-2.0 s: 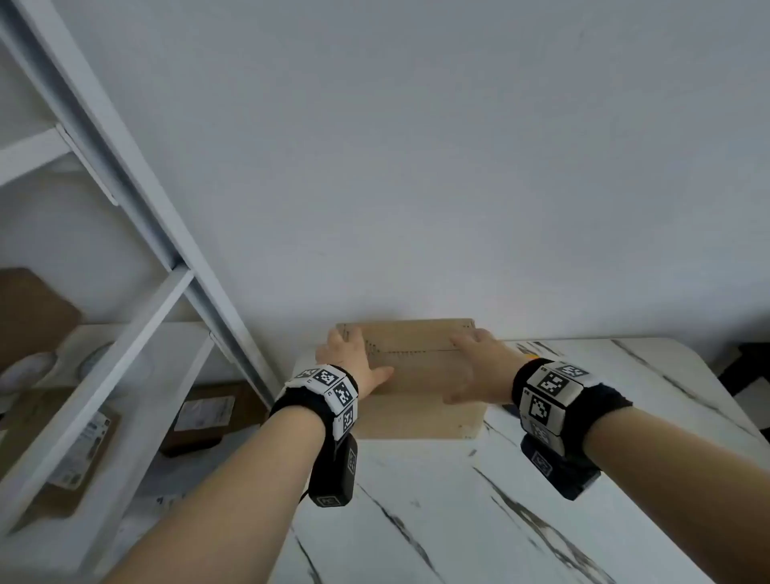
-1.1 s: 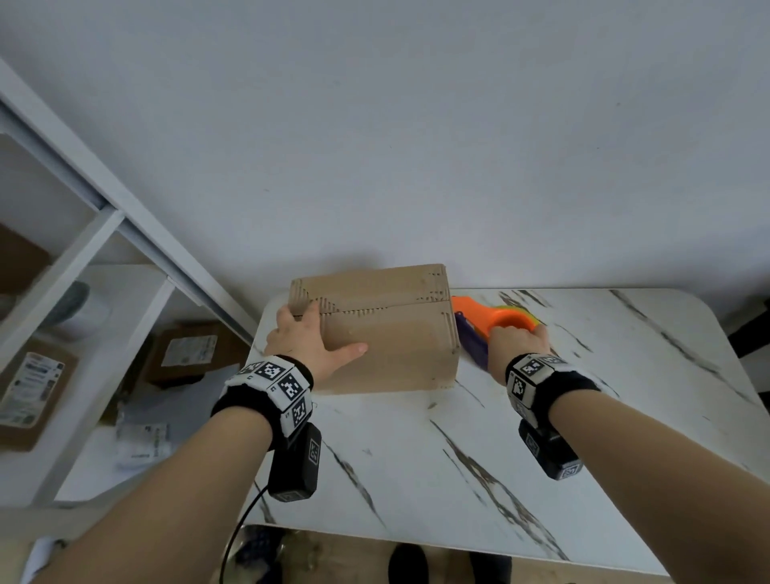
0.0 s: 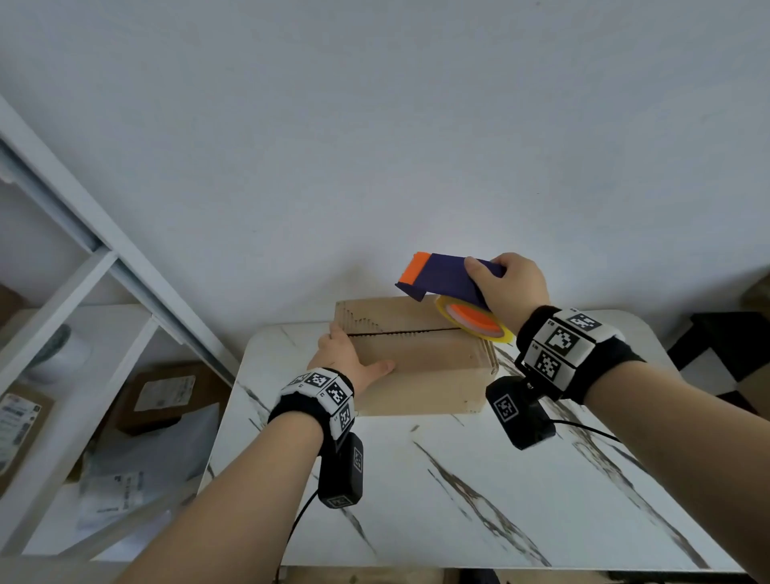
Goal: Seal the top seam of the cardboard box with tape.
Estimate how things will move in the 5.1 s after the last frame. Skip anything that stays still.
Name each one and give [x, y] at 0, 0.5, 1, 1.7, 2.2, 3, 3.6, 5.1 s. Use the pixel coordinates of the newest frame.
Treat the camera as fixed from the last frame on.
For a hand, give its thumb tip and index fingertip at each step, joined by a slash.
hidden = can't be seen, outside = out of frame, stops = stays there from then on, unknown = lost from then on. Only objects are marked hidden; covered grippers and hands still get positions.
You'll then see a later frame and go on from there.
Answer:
orange and purple tape dispenser: [455, 293] [427, 288] [398, 290] [394, 300] [407, 300] [403, 309] stops
left hand: [393, 362]/[336, 325] [347, 288]/[352, 279] [332, 296]/[342, 285] [322, 313]/[332, 303] [288, 312]/[288, 307] [315, 337]/[303, 335] [307, 320]/[297, 328] [337, 338]/[313, 336]
right hand: [470, 254]/[481, 275] [440, 240]/[472, 268] [403, 237]/[432, 266] [383, 268]/[406, 282] [396, 276]/[421, 289] [387, 271]/[409, 277] [395, 271]/[413, 281] [396, 276]/[415, 281]

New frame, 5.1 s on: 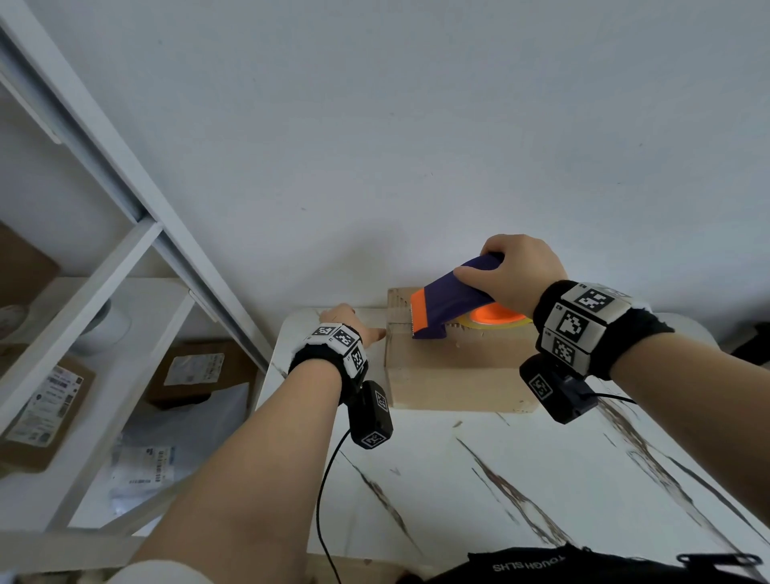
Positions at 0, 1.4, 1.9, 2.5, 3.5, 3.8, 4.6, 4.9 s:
brown cardboard box: [457, 355] [467, 358] [477, 355] [475, 357] [471, 352] stops
orange and purple tape dispenser: [469, 297] [487, 299] [546, 301] [559, 311] [567, 308] [564, 307] [620, 315] [629, 322]
left hand: [385, 327]/[358, 323] [449, 377]/[409, 301] [452, 382]/[413, 301] [456, 384]/[425, 305] [511, 384]/[481, 310] stops
right hand: [463, 266]/[483, 272] [480, 268]/[509, 277] [543, 267]/[571, 284] [553, 281]/[577, 294] [569, 253]/[577, 270] [557, 321]/[554, 262] [620, 295]/[621, 283] [631, 297]/[628, 293]

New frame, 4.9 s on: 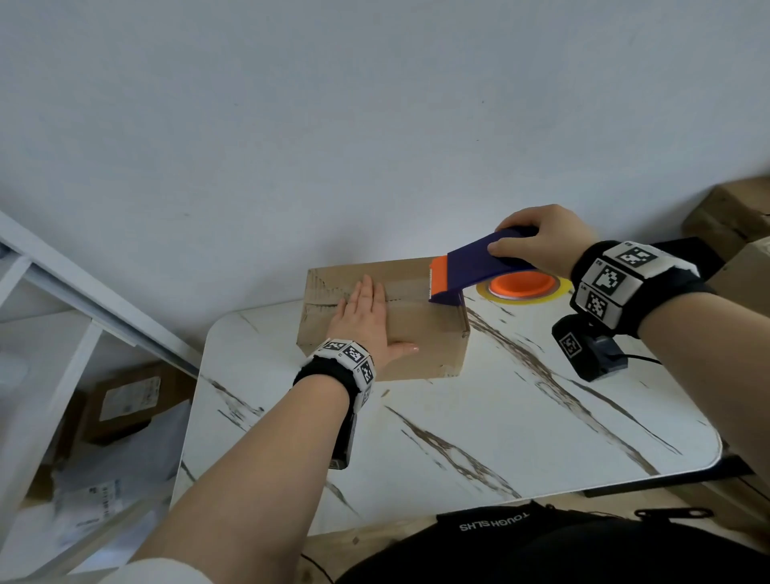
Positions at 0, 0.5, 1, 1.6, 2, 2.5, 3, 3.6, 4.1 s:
brown cardboard box: [385, 319] [385, 318] [380, 317] [301, 329] [305, 321] [313, 318] stops
orange and purple tape dispenser: [494, 267] [493, 267] [487, 271] [402, 298] [403, 302] [466, 309] [452, 323] stops
left hand: [417, 342]/[378, 278] [421, 340]/[396, 277] [443, 334]/[423, 290] [401, 344]/[343, 304] [383, 335]/[356, 305] [380, 327]/[351, 288] [385, 327]/[373, 286] [380, 318]/[385, 285] [385, 306]/[374, 277]
right hand: [490, 244]/[491, 241] [487, 243]/[488, 241] [481, 246]/[484, 247] [405, 268]/[422, 280] [399, 278]/[432, 291] [457, 292]/[484, 299] [441, 305]/[466, 316] [432, 303]/[456, 313] [435, 308]/[462, 320]

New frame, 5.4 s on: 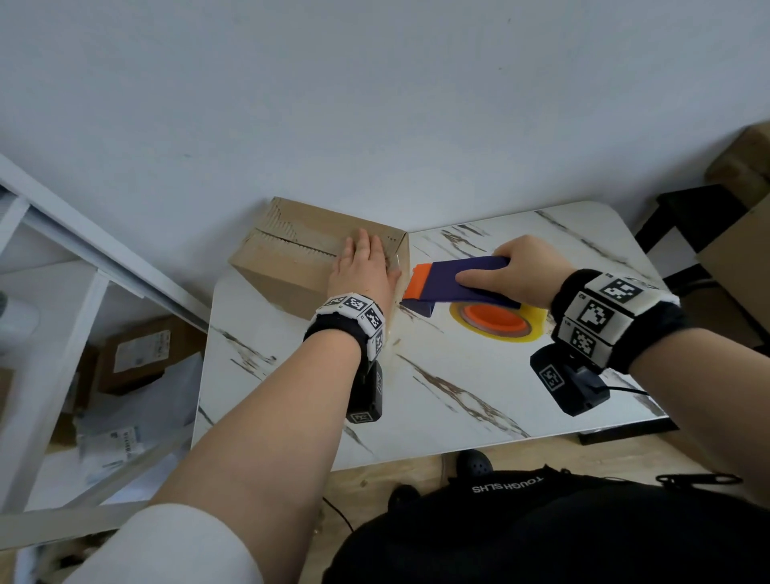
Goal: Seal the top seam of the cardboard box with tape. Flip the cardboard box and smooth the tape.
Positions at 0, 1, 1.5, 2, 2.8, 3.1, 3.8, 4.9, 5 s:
brown cardboard box: [322, 260] [326, 254] [338, 270] [326, 270] [328, 271] [319, 306] [326, 303] stops
orange and purple tape dispenser: [472, 293] [455, 283] [462, 294] [451, 299] stops
left hand: [395, 263]/[371, 232] [390, 273]/[375, 235] [378, 306]/[388, 270] [364, 323]/[332, 270] [319, 293]/[316, 265] [302, 294]/[287, 260] [300, 307]/[280, 273] [306, 347]/[241, 277] [307, 348]/[241, 278]
right hand: [458, 273]/[488, 285] [454, 288]/[476, 285] [452, 323]/[472, 326] [378, 323]/[365, 310] [326, 333]/[348, 288] [373, 335]/[349, 293] [338, 331]/[329, 269] [378, 331]/[386, 253] [379, 332]/[392, 251]

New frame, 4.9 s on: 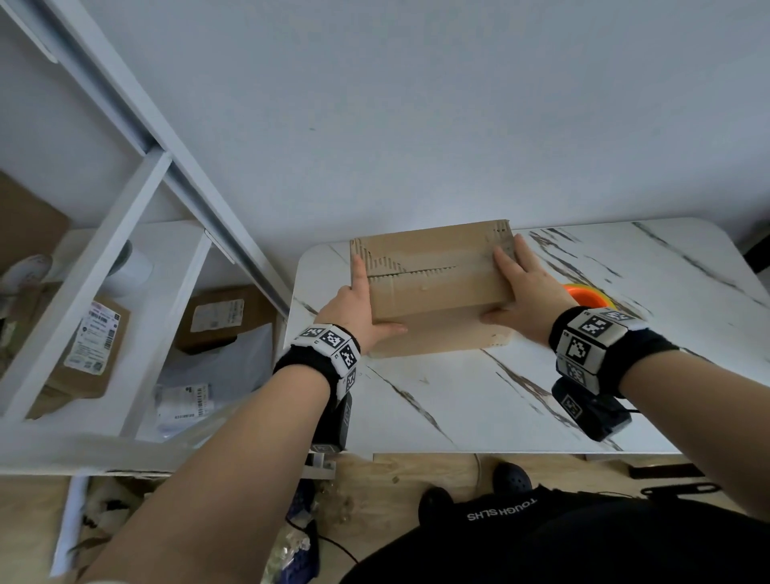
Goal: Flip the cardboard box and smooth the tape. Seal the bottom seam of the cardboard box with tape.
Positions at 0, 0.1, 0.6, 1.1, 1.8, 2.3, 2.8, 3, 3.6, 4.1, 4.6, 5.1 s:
brown cardboard box: [433, 287] [433, 286] [435, 281] [443, 254] [457, 245] [461, 246] [458, 262] stops
orange and purple tape dispenser: [582, 296] [582, 296] [582, 296] [582, 296] [564, 293] [565, 232] [548, 228] [534, 234] [530, 268] [562, 265] [562, 267] [561, 271]
left hand: [405, 325]/[351, 249] [407, 326]/[350, 251] [440, 311]/[458, 261] [466, 284]/[446, 251] [468, 290]/[468, 253] [480, 271]/[469, 251] [449, 219]/[454, 215] [430, 237]/[437, 222] [417, 258]/[426, 262] [388, 280]/[394, 288] [401, 287]/[403, 292] [399, 288]/[403, 292]
right hand: [481, 318]/[496, 242] [481, 319]/[501, 241] [506, 259]/[518, 232] [468, 273]/[498, 269] [545, 324]/[567, 293] [579, 232]/[574, 220] [525, 196]/[558, 200] [512, 205]/[544, 205] [496, 244]/[512, 244] [524, 242]/[551, 243] [525, 244]/[553, 245] [524, 249]/[554, 251]

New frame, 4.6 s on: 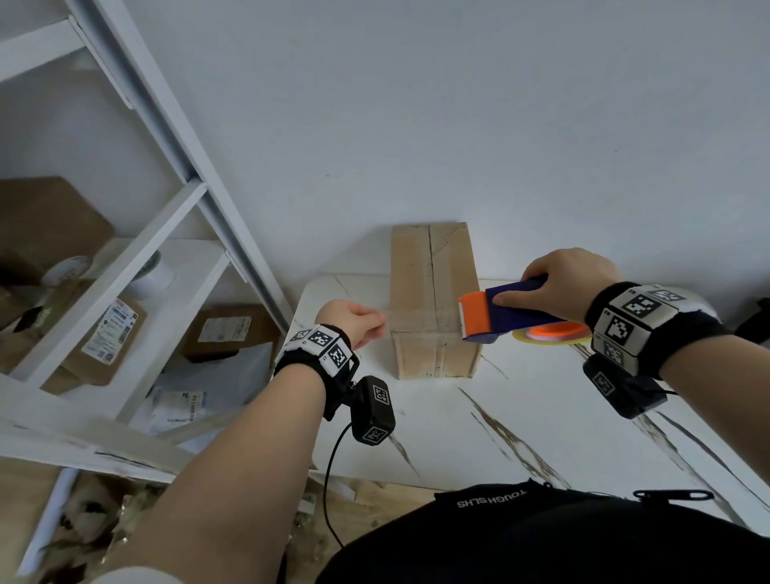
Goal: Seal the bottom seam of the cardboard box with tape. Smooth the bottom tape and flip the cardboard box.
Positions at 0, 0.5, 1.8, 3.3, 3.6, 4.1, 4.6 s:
brown cardboard box: [433, 299] [433, 299] [433, 293] [465, 287] [456, 285] stops
orange and purple tape dispenser: [517, 313] [517, 317] [513, 324] [568, 345] [558, 341] [539, 343] [543, 346]
left hand: [385, 318]/[385, 323] [384, 319]/[388, 324] [441, 349]/[437, 306] [493, 312]/[463, 310] [474, 315]/[456, 314] [472, 324]/[454, 312] [499, 318]/[457, 308]
right hand: [495, 291]/[522, 296] [493, 296]/[523, 301] [496, 300]/[526, 308] [533, 322]/[559, 332] [520, 318]/[550, 332] [532, 329]/[546, 336] [534, 364]/[533, 352]

